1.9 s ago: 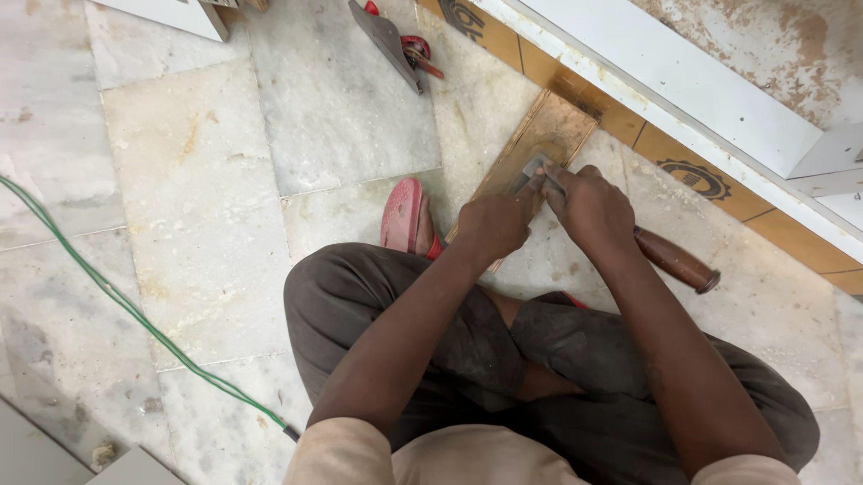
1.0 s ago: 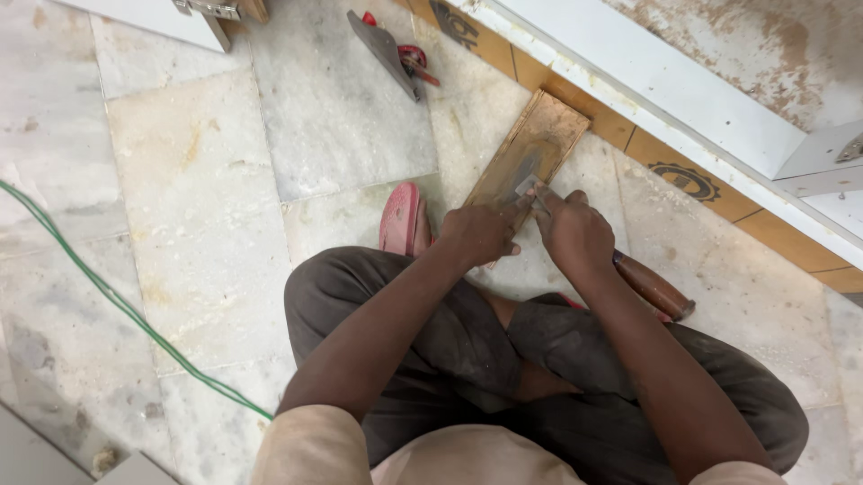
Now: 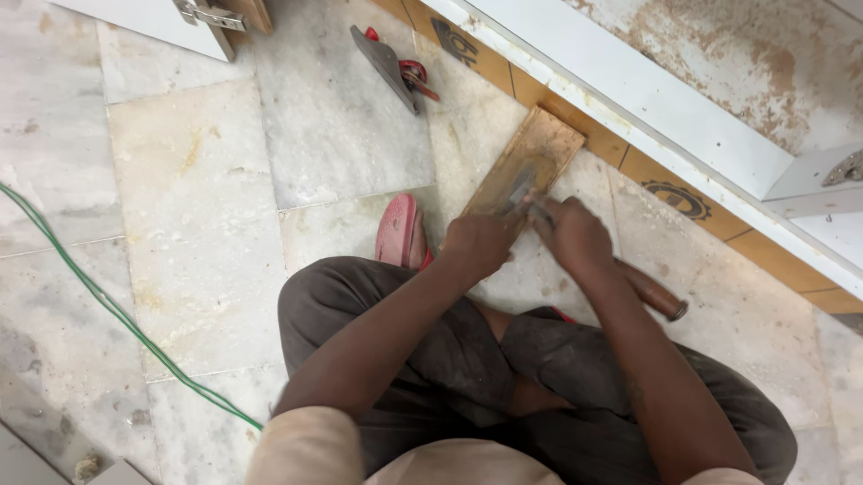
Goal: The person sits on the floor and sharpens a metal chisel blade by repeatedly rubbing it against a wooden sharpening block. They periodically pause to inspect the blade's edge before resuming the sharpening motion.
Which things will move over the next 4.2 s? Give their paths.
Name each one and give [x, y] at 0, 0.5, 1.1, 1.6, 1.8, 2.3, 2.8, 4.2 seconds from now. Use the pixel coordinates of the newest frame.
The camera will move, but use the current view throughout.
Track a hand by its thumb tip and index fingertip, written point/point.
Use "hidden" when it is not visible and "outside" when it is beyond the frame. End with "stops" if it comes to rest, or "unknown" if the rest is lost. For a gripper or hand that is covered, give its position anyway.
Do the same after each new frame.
chisel with brown wooden handle: [600, 253] [599, 259] [597, 254] [595, 272] [593, 247] [600, 248] [598, 252] [600, 271]
left hand: [508, 263]/[522, 203] [502, 273]/[515, 209] [507, 239]/[527, 191] [513, 270]/[512, 223] [525, 247]/[529, 186] [526, 240]/[536, 184] [517, 249]/[525, 189] [504, 276]/[516, 216]
right hand: [534, 226]/[536, 200] [525, 231]/[524, 207] [532, 214]/[538, 192] [526, 232]/[529, 207] [532, 208]/[537, 176] [539, 208]/[545, 177] [531, 217]/[533, 186] [524, 243]/[525, 212]

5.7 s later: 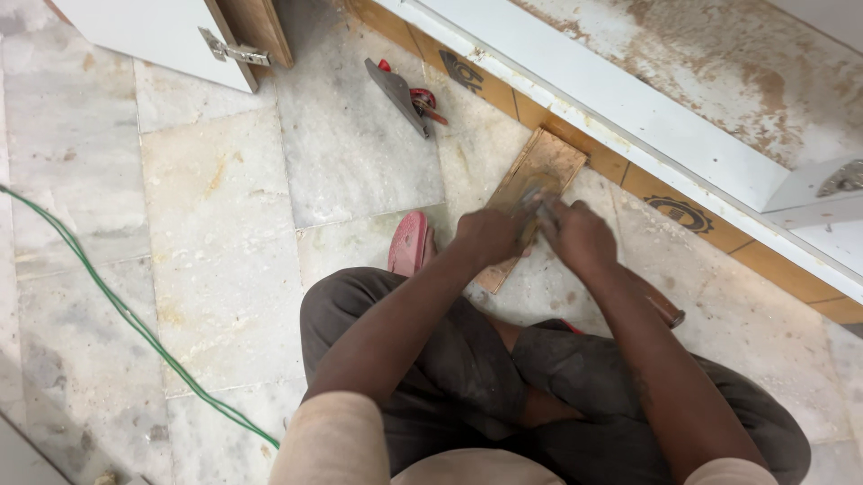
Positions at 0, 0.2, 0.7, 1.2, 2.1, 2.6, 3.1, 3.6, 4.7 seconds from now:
chisel with brown wooden handle: [604, 260] [600, 292] [559, 370] [579, 413] [575, 332] [624, 258] [621, 261] [618, 293] [622, 278]
left hand: [525, 255]/[535, 197] [499, 295]/[513, 242] [527, 342]/[523, 290] [529, 362]/[541, 355] [491, 282]/[498, 270] [546, 300]/[535, 237] [541, 280]/[539, 218] [530, 285]/[546, 224] [526, 275]/[552, 217]
right hand: [541, 224]/[545, 198] [521, 262]/[522, 239] [590, 291]/[517, 295] [609, 339]/[525, 335] [566, 288]/[527, 258] [542, 235]/[540, 211] [546, 233]/[542, 205] [551, 248]/[549, 225] [556, 236]/[559, 215]

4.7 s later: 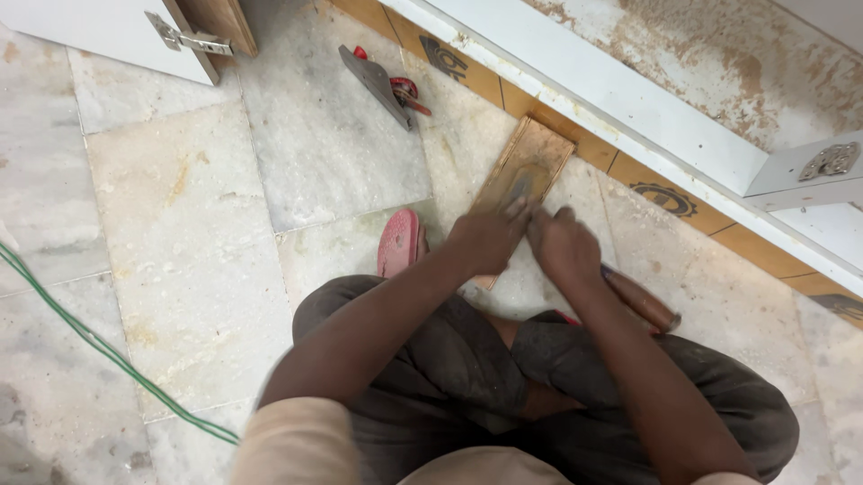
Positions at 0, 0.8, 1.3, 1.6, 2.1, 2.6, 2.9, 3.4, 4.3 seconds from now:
chisel with brown wooden handle: [595, 267] [599, 269] [598, 267] [600, 258] [605, 263] [605, 257] [595, 288] [596, 292] [615, 314]
left hand: [503, 269]/[526, 209] [498, 274]/[523, 214] [493, 267]/[517, 217] [498, 246]/[530, 198] [507, 241]/[536, 199] [508, 243]/[530, 205] [493, 289]/[523, 230] [498, 292]/[521, 231] [527, 242]/[516, 201]
right hand: [530, 228]/[532, 206] [528, 233]/[528, 209] [524, 238]/[527, 220] [535, 222]/[533, 197] [540, 221]/[542, 198] [536, 223]/[538, 208] [520, 250]/[521, 228] [524, 253]/[521, 227] [553, 285]/[546, 259]

